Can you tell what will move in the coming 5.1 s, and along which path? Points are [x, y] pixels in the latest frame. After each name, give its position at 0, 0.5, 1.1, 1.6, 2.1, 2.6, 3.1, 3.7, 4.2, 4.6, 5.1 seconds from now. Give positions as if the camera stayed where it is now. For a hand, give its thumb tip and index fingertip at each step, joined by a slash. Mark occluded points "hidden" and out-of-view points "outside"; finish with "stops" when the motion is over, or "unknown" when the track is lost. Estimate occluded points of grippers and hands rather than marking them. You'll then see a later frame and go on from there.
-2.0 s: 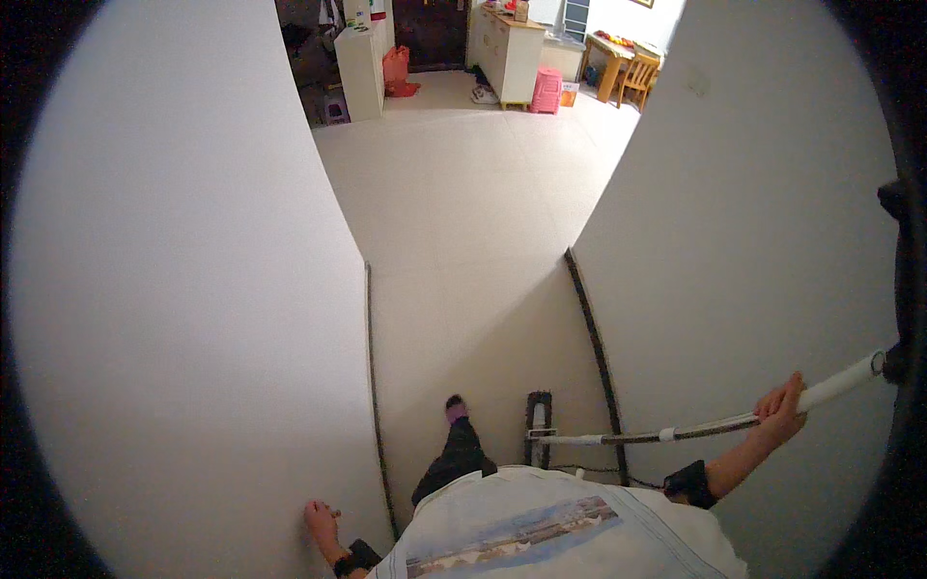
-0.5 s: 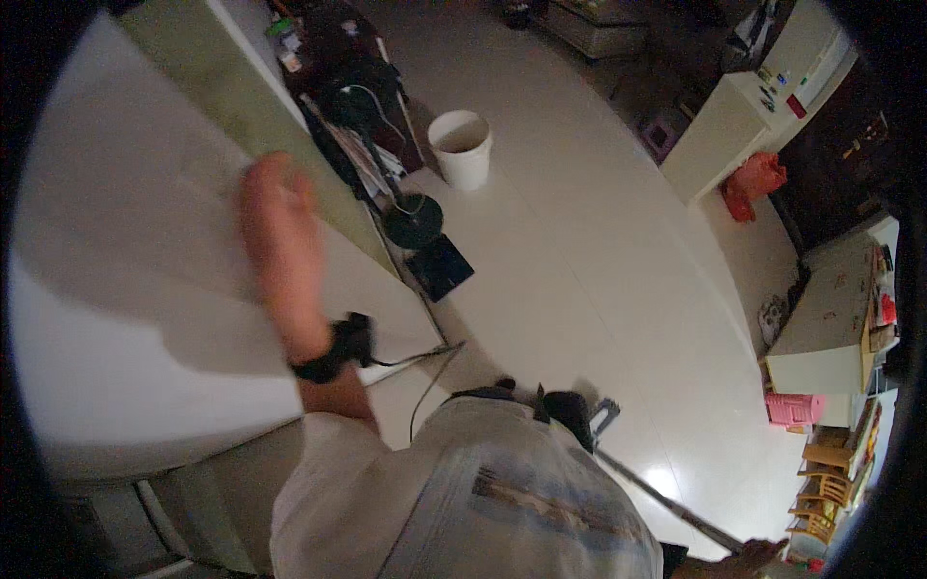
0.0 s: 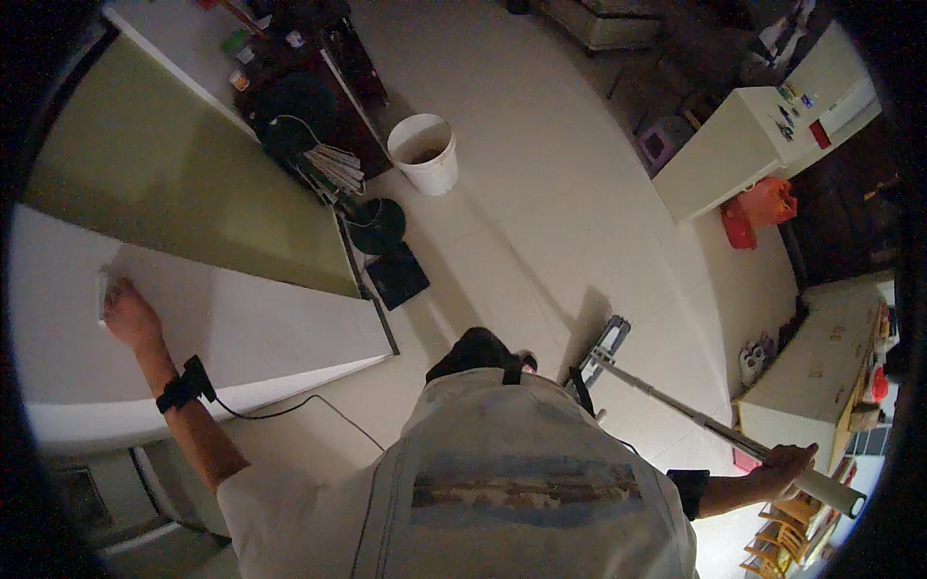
flat mop with metal pole and white grip: [698, 417] [729, 164] [647, 5] outside outside outside outside outside outside stops
left hand: [126, 286]/[121, 283] [208, 238]/[206, 244] [411, 73]/[407, 78] [424, 76]/[426, 80] outside outside outside outside outside outside outside
right hand: [807, 454]/[803, 443] [826, 137]/[818, 148] outside outside outside outside outside outside outside stops

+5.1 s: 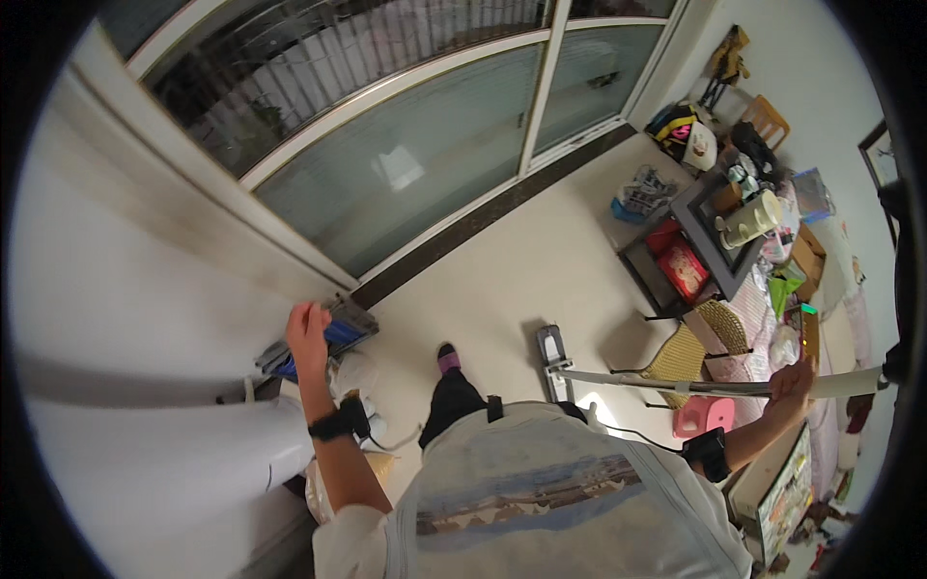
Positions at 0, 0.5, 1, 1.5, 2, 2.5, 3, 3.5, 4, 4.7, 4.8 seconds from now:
flat mop with metal pole and white grip: [681, 386] [672, 281] [694, 195] [703, 162] [693, 139] [685, 125] [567, 77] [341, 37] [332, 58] [272, 54] [269, 53]
white-framed sliding glass door: [369, 101] [369, 101] [369, 101] [369, 101] [369, 101] outside outside [686, 238] stops
left hand: [316, 307]/[319, 309] [487, 41]/[482, 45] outside outside outside outside [378, 14]/[342, 4] [362, 146]/[365, 152] [350, 119]/[352, 115] [290, 106]/[289, 107] [287, 106]/[285, 107]
right hand: [813, 361]/[800, 380] [811, 301]/[795, 318] [814, 207]/[801, 220] [811, 165]/[798, 174] [803, 128]/[794, 142] [786, 113]/[781, 125] [651, 14]/[658, 30] outside outside outside outside

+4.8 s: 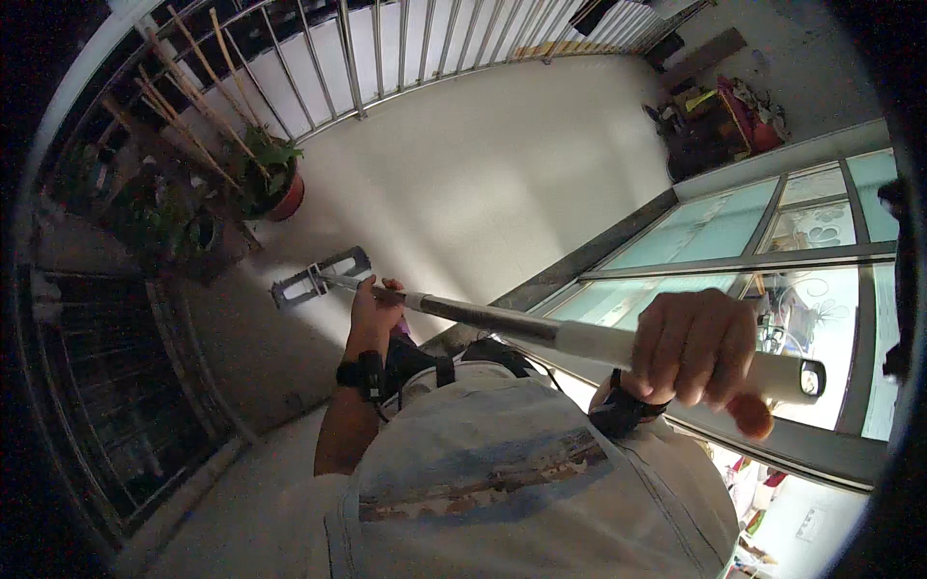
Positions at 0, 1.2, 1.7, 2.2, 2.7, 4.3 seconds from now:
flat mop with metal pole and white grip: [423, 303] [653, 78] [697, 73] [720, 72] [716, 59] [726, 64]
left hand: [384, 283]/[384, 291] [580, 109]/[580, 107] [656, 92]/[656, 90] [691, 81]/[691, 80] [697, 69]/[697, 70] [710, 76]/[710, 77]
right hand: [767, 448]/[729, 415] [803, 112]/[787, 104] [795, 99]/[787, 102] [791, 103]/[787, 107] [771, 81]/[764, 80] [773, 74]/[774, 78]

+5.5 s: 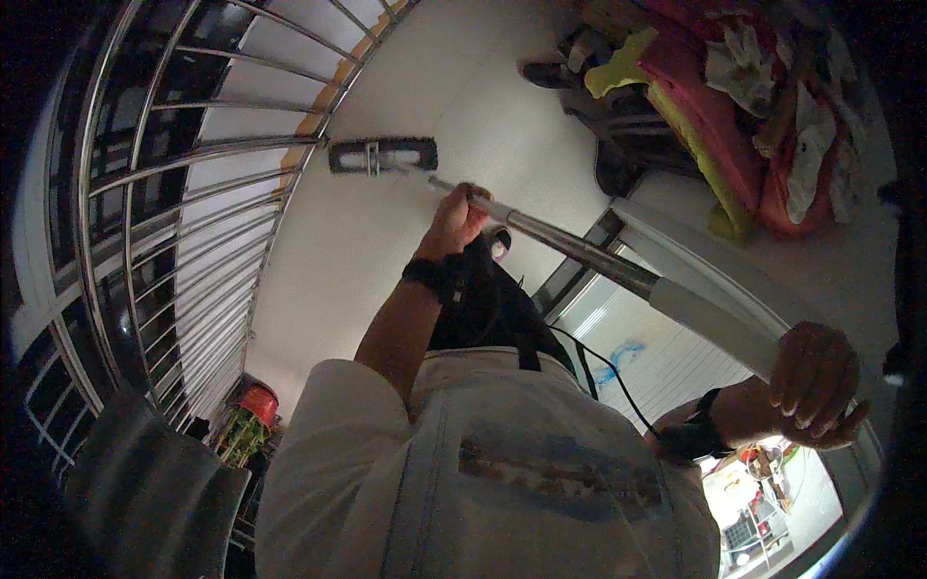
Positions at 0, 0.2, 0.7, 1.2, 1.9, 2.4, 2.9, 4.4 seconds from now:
flat mop with metal pole and white grip: [501, 213] [479, 245] [528, 124] [607, 73] [566, 301] [545, 396] [508, 461] [384, 503]
left hand: [473, 185]/[473, 188] [457, 229]/[459, 232] [488, 118]/[484, 129] [580, 66]/[580, 69] [549, 243]/[545, 249] [539, 321]/[536, 323] [504, 400]/[502, 403] [391, 467]/[385, 471]
right hand: [856, 396]/[834, 390] [862, 368]/[819, 373] [807, 483]/[784, 452] [767, 432]/[756, 404] [624, 533]/[625, 546] [532, 577]/[523, 571] outside outside

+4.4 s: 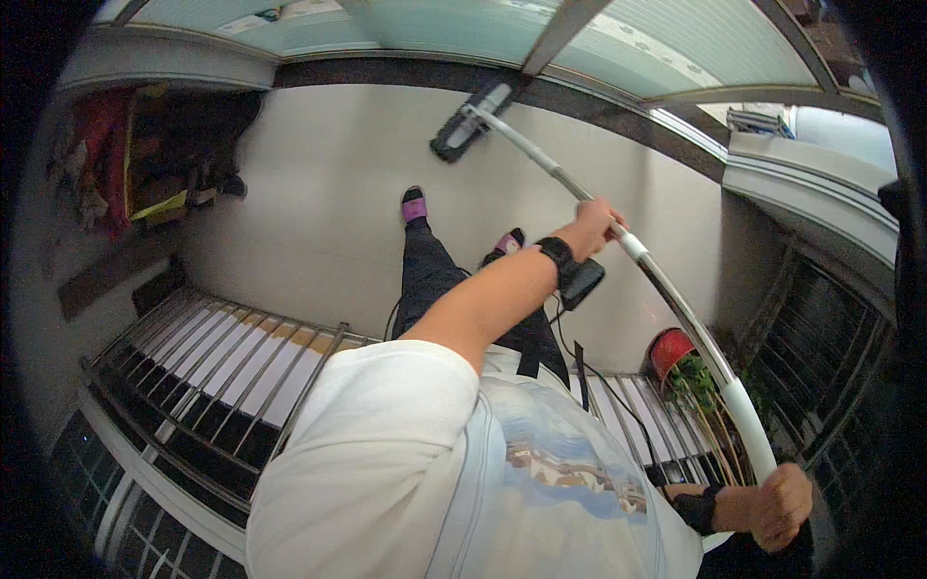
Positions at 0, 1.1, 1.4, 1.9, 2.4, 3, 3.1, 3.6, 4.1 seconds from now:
flat mop with metal pole and white grip: [633, 248] [365, 145] [324, 217] [653, 327] [712, 330] [321, 230] [295, 260] [443, 312] [729, 342]
left hand: [609, 205]/[618, 218] [386, 132]/[391, 132] [340, 189]/[348, 192] [613, 257]/[621, 276] [685, 264]/[688, 266] [338, 199]/[342, 200] [317, 229]/[321, 229] [423, 266]/[431, 264] [686, 270]/[681, 273]
right hand: [784, 521]/[769, 529] [718, 160]/[714, 240] [504, 294]/[558, 318] [777, 537]/[780, 523] [804, 534]/[785, 532] [515, 208]/[537, 253] [396, 230]/[421, 267] [699, 402]/[717, 391] [823, 511]/[820, 499]

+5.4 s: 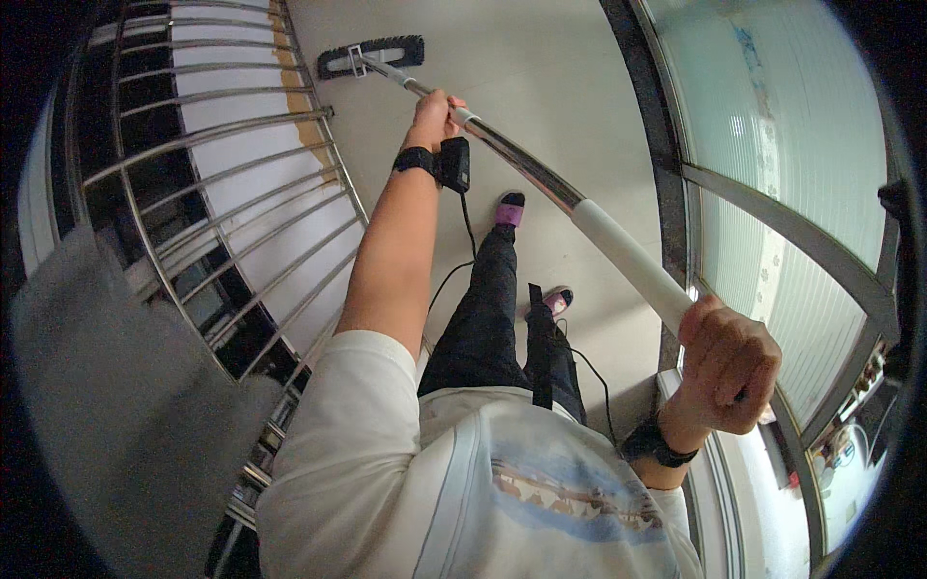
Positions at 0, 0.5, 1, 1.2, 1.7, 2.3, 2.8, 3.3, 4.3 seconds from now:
flat mop with metal pole and white grip: [465, 119] [557, 347] [594, 463] [550, 458] [438, 282] [616, 401] [632, 508] [651, 401] [629, 490]
left hand: [444, 94]/[448, 99] [532, 252]/[537, 257] [572, 365]/[568, 375] [526, 339]/[522, 353] [413, 184]/[425, 190] [597, 299]/[598, 306] [638, 449]/[638, 450] [643, 330]/[644, 337] [618, 419]/[617, 426]
right hand: [764, 362]/[731, 393] [738, 531]/[726, 524] outside outside [530, 523]/[555, 497] [673, 572]/[660, 570] outside [697, 551]/[680, 556] outside

